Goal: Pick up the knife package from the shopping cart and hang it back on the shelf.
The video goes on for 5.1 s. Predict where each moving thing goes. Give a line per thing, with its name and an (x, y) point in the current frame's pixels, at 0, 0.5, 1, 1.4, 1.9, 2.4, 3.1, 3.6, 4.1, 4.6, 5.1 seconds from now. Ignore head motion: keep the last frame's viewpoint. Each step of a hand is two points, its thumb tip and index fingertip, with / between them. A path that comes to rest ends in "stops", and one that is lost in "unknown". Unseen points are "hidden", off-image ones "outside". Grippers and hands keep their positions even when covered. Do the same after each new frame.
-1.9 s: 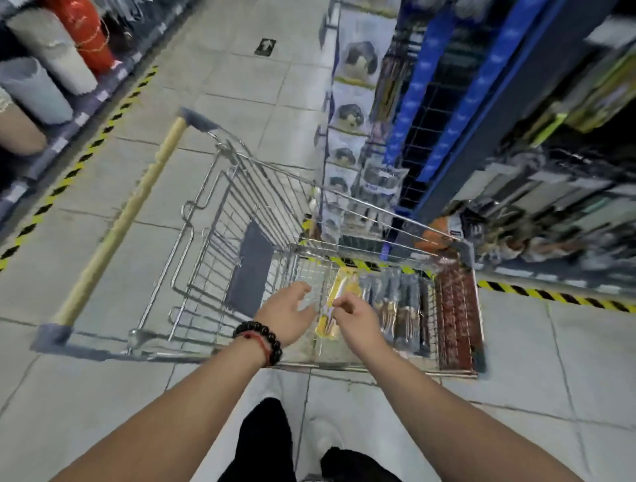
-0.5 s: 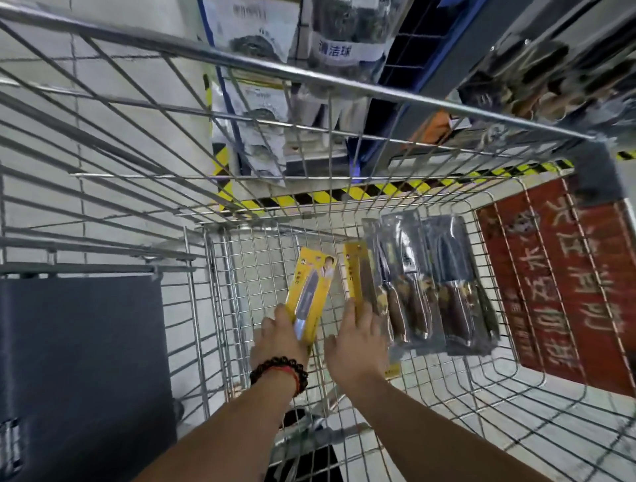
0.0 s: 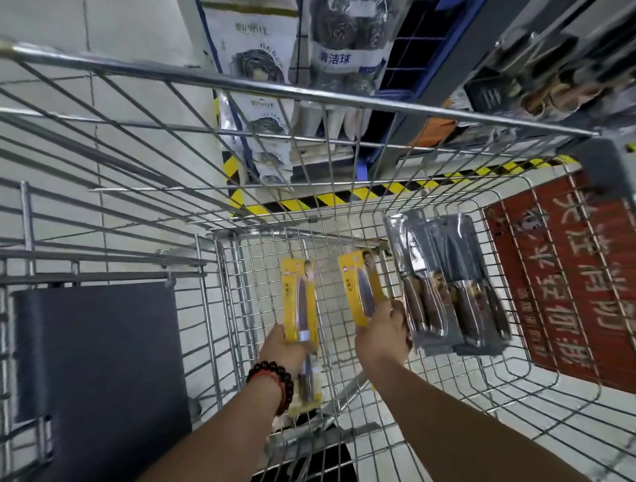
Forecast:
yellow fruit knife package: (301, 336) (286, 367) hidden hidden hidden hidden hidden hidden hidden outside outside
yellow fruit knife package: (369, 308) (349, 348) hidden hidden hidden hidden hidden hidden outside outside outside
left hand: (310, 342)/(300, 336) (298, 336)/(283, 336) unknown
right hand: (363, 329)/(378, 303) (344, 337)/(349, 334) unknown

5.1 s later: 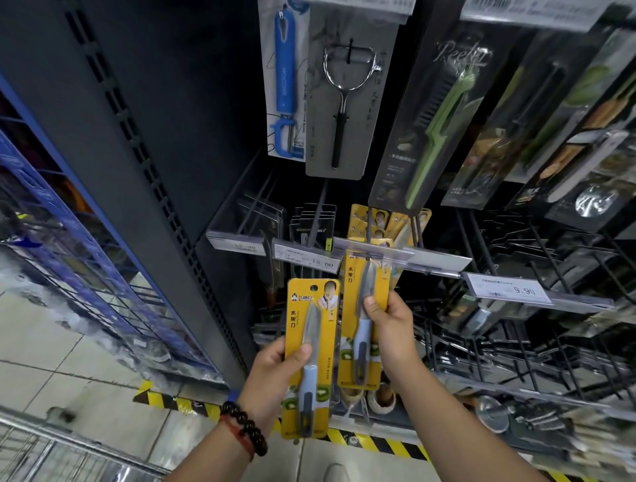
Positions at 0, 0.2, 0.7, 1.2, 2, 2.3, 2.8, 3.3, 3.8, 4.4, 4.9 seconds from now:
yellow fruit knife package: (309, 359) (311, 362) (310, 364) (318, 364) (359, 325) (354, 314) (359, 311) (354, 321) (362, 322) (362, 286) (348, 277)
yellow fruit knife package: (363, 320) (363, 325) (359, 306) (365, 272) (361, 232) (361, 232) (361, 232) (361, 232) (361, 232) hidden hidden
left hand: (309, 345)/(319, 341) (310, 348)/(320, 347) (311, 350)/(320, 352) (318, 352)/(327, 356) (271, 284)/(258, 254) (326, 269)/(314, 218) (331, 258)/(321, 242) (330, 260)/(319, 248) (329, 260)/(320, 247) (329, 261)/(321, 246) (323, 261)/(320, 227)
right hand: (367, 299)/(362, 294) (367, 305)/(361, 301) (362, 293)/(357, 289) (381, 284)/(380, 286) (367, 301)/(361, 299) (361, 287)/(355, 282) (365, 279)/(362, 271) (358, 296)/(352, 289) (365, 277)/(361, 268) (366, 259)/(371, 254) (395, 298)/(387, 301)

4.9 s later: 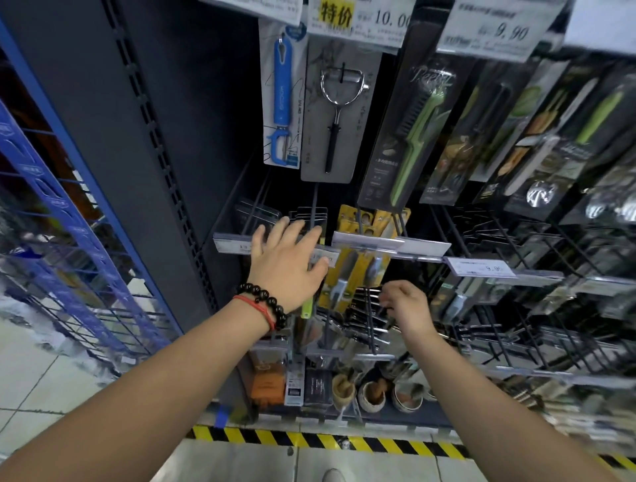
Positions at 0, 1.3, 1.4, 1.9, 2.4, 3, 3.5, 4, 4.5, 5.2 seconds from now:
left hand: (324, 254)/(319, 225) outside unknown
right hand: (387, 287)/(380, 291) outside outside outside outside outside outside outside unknown

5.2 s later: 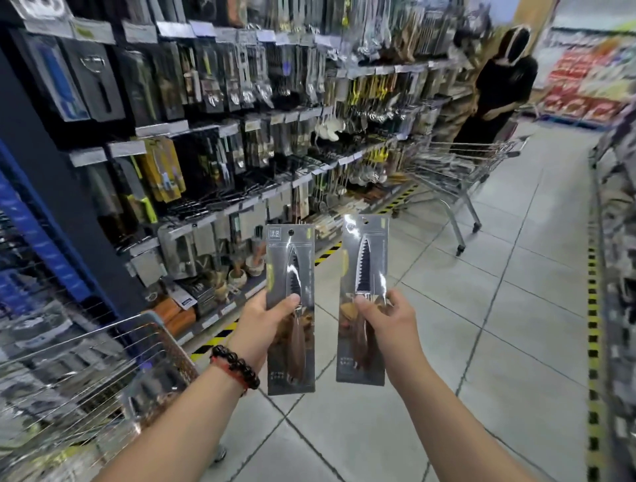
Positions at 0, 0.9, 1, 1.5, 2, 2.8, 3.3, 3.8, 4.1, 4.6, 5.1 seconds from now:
gray wooden-handled knife package: (291, 309) (283, 204) (273, 199) (227, 195) (207, 190) (204, 193) (205, 199) (209, 196) (215, 191) (215, 182) (210, 179)
gray wooden-handled knife package: (362, 299) (324, 160) (313, 154) (256, 139) (216, 130) (208, 122) (198, 110) (193, 101) stops
left hand: (295, 295)/(295, 286) (290, 184)/(288, 187) (282, 179)/(280, 182) (231, 168)/(222, 168) (203, 157)/(202, 169) (201, 161)/(199, 169) (203, 172)/(203, 172) (206, 166)/(207, 171) (211, 164)/(211, 162) (199, 136)/(182, 126) (187, 140)/(173, 120)
right hand: (356, 296)/(361, 291) (315, 178)/(317, 179) (304, 169)/(307, 174) (246, 158)/(247, 169) (215, 150)/(217, 165) (210, 157)/(211, 163) (202, 151)/(202, 150) (207, 159)/(205, 165) (210, 156)/(207, 156) (210, 149)/(210, 149) (206, 145)/(201, 140)

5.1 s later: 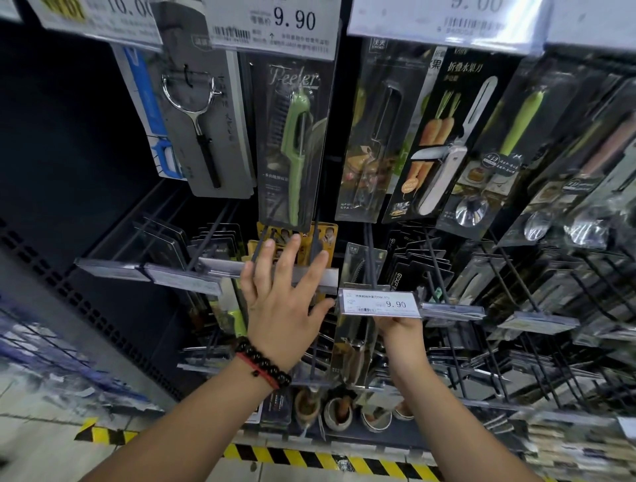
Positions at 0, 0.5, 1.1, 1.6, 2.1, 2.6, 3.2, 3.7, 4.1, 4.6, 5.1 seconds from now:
gray wooden-handled knife package: (356, 338) (359, 341) (357, 348) (360, 349) (361, 288) stops
left hand: (325, 298)/(317, 251) (303, 282)/(318, 246) (308, 281)/(318, 250) (308, 280)/(318, 250) (307, 283)/(317, 251) (295, 335)/(300, 306) outside unknown
right hand: (372, 309)/(367, 298) (371, 306)/(367, 304) (374, 323)/(369, 319) (378, 313)/(371, 306) (371, 278)/(365, 281) (372, 347)/(366, 343) outside outside unknown

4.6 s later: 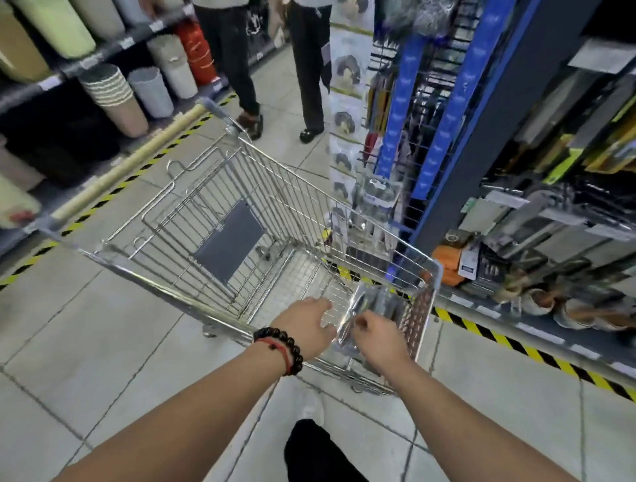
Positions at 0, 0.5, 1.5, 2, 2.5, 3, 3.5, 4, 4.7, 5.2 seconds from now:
gray wooden-handled knife package: (352, 316) (352, 316) (348, 314) (351, 284) (377, 236) (479, 343) outside outside outside outside
gray wooden-handled knife package: (386, 313) (386, 313) (377, 334) (381, 298) (433, 266) (610, 464) outside outside outside outside
left hand: (334, 322)/(332, 299) (352, 294)/(349, 288) (353, 327)/(343, 313) (353, 296)/(349, 279) (385, 235)/(386, 239) (509, 335)/(521, 333) outside outside outside outside
right hand: (354, 327)/(353, 326) (362, 305)/(366, 301) (365, 345)/(394, 330) (372, 298)/(383, 307) (437, 265)/(436, 257) outside outside outside outside outside

